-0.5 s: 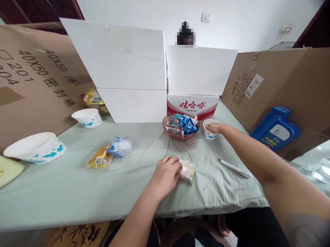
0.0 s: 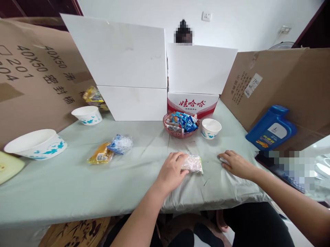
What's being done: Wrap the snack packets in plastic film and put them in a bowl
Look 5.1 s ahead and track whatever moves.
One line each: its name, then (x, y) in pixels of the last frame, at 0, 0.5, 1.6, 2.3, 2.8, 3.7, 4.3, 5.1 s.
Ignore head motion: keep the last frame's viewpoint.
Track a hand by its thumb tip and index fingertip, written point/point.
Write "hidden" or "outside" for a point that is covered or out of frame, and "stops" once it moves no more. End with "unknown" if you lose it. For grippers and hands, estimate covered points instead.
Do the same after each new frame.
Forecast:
green-edged snack packets: (189, 163) (186, 164) (191, 159) (191, 159) (192, 160) (190, 163) (190, 162) (197, 103)
clear plastic film sheet: (190, 163) (186, 164) (183, 158) (189, 172) (196, 179) (196, 179) (196, 179) (190, 166)
left hand: (185, 170)/(189, 158) (182, 168)/(183, 157) (160, 155)/(161, 148) (189, 198)/(191, 204) (180, 167)/(181, 152) (183, 176)/(185, 148) (184, 179)/(185, 150) (185, 181)/(186, 162)
right hand: (222, 161)/(218, 156) (197, 165)/(188, 162) (203, 162)/(205, 165) (209, 170)/(203, 168) (202, 166)/(203, 161) (197, 171)/(193, 158) (197, 167)/(196, 156) (199, 112)/(201, 103)

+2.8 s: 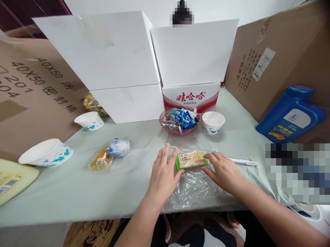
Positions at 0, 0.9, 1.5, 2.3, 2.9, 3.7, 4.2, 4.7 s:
green-edged snack packets: (192, 160) (190, 164) (190, 162) (195, 95) (187, 107) stops
clear plastic film sheet: (192, 181) (192, 181) (192, 181) (188, 168) (185, 179) (193, 187) (191, 179) (194, 180)
left hand: (179, 168)/(179, 152) (184, 177)/(183, 148) (185, 180)/(184, 149) (186, 182)/(186, 162) (184, 184)/(183, 165) (178, 167)/(174, 155) (191, 232)/(191, 199) (166, 195)/(168, 197)
right hand: (204, 166)/(205, 160) (199, 171)/(193, 158) (198, 167)/(196, 156) (198, 106)/(200, 95) (183, 158)/(181, 150) (201, 164)/(202, 151) (223, 206)/(223, 212) (224, 182)/(224, 184)

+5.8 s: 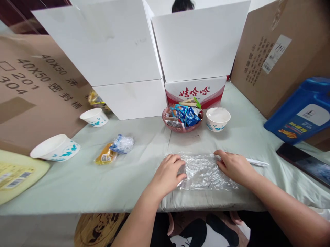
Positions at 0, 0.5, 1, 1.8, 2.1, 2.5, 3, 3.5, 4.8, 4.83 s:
clear plastic film sheet: (201, 172) (194, 174) (195, 172) (193, 165) (188, 164) (207, 183) (209, 169) (206, 165) (207, 166) (207, 169)
left hand: (182, 173)/(185, 165) (180, 173)/(181, 156) (171, 188)/(172, 182) (163, 157)/(164, 156) (157, 152)/(157, 151) (200, 191)/(209, 176) (208, 207)/(221, 184) (208, 204)/(215, 179) (204, 190)/(205, 179) (203, 187)/(205, 180)
right hand: (220, 160)/(217, 155) (210, 206)/(199, 170) (224, 201)/(222, 199) (219, 161)/(217, 157) (218, 161)/(219, 165) (227, 196)/(214, 190) (216, 147)/(209, 150) (207, 166)/(199, 160) (210, 182)/(207, 184) (211, 183)/(208, 187)

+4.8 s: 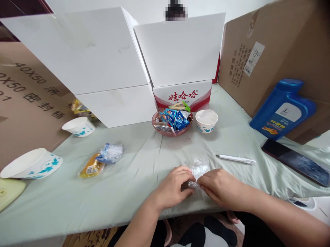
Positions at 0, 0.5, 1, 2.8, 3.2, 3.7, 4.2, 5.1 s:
clear plastic film sheet: (198, 172) (199, 171) (192, 167) hidden hidden hidden hidden hidden
blue snack packets: (109, 154) (109, 154) (109, 154) (109, 154) (109, 154) (137, 151) (195, 167) (199, 157)
clear plastic film sheet: (112, 152) (112, 152) (112, 152) (112, 152) (112, 152) (139, 149) (194, 165) (199, 159)
left hand: (195, 190)/(197, 183) (192, 176)/(195, 166) (186, 171)/(189, 171) unknown
right hand: (202, 186)/(200, 189) (204, 165)/(204, 163) (196, 174)/(191, 171) (196, 127)/(202, 127) (219, 143)/(218, 139) (224, 153)/(217, 153) (210, 161)/(198, 158) (238, 146)/(232, 145)

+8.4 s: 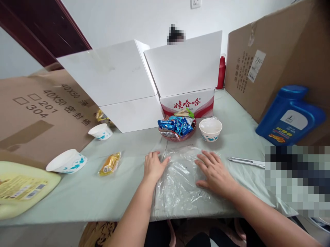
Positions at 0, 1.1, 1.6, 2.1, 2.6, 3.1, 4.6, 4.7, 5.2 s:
clear plastic film sheet: (183, 182) (190, 171) (191, 169) (196, 196) (195, 193) (202, 190) (191, 169) (192, 169) (188, 168)
left hand: (168, 158)/(163, 156) (181, 186)/(180, 182) (165, 198)/(169, 202) (170, 186)/(171, 185) (164, 183)/(167, 178) (193, 224)/(199, 187) (166, 166)/(167, 167) (167, 167)/(167, 168) (164, 164)/(163, 164)
right hand: (195, 184)/(194, 162) (216, 211)/(202, 180) (224, 183)/(216, 189) (231, 186)/(222, 185) (222, 175)/(223, 180) (226, 167)/(225, 166) (220, 164)/(220, 168) (218, 171)/(220, 171) (218, 162)/(220, 163)

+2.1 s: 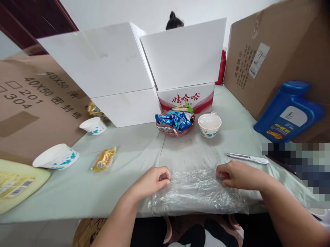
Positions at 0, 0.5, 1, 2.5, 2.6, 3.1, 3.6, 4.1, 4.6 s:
clear plastic film sheet: (196, 191) (194, 189) (202, 185) (192, 165) (192, 165) (188, 163) (192, 165) (210, 175) (204, 173)
left hand: (168, 181)/(168, 180) (162, 178)/(164, 173) (191, 218)/(197, 182) (164, 161)/(165, 162) (164, 162)/(165, 163) (161, 159)/(161, 159) (187, 181)/(189, 168) (202, 208)/(217, 192) (197, 199)/(207, 187)
right hand: (229, 180)/(220, 180) (220, 170)/(220, 175) (224, 162)/(223, 162) (218, 159)/(219, 163) (216, 166)/(218, 166) (217, 157)/(218, 158) (220, 170)/(216, 168) (209, 146)/(202, 149) (201, 165)/(197, 162)

